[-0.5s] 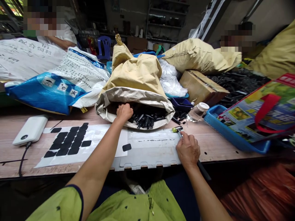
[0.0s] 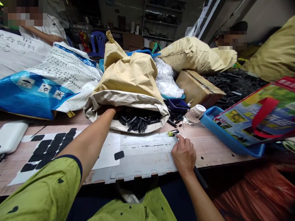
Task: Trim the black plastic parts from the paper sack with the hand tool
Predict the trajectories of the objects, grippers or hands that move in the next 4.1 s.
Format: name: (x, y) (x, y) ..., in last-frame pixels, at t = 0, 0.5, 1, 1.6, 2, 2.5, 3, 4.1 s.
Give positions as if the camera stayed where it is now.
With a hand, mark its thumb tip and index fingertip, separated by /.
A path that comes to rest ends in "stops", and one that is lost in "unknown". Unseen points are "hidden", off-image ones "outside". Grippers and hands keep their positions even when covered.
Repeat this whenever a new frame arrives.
small hammer with yellow-green head: (176, 138) (176, 138) (176, 138) (176, 138) (176, 139) (162, 152) (143, 159) (178, 139)
long black plastic part: hidden hidden hidden (135, 155) (140, 150) (141, 150) (140, 149) (151, 198)
left hand: (127, 105)/(122, 103) (119, 115)/(117, 115) (112, 114)/(114, 112) (138, 145)/(140, 143) (139, 153)/(141, 149) (140, 153)/(141, 149) (140, 152)/(140, 151) (149, 198)/(151, 194)
right hand: (178, 143)/(178, 136) (178, 143)/(178, 136) (178, 143)/(177, 136) (178, 143)/(178, 136) (178, 143)/(177, 136) (165, 158)/(163, 148) (149, 163)/(144, 152) (181, 144)/(180, 138)

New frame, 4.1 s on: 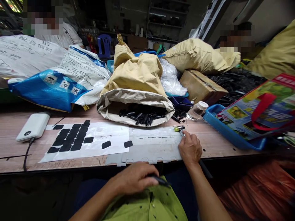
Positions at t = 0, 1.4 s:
left hand: (156, 178)/(158, 177) (132, 121)/(134, 118)

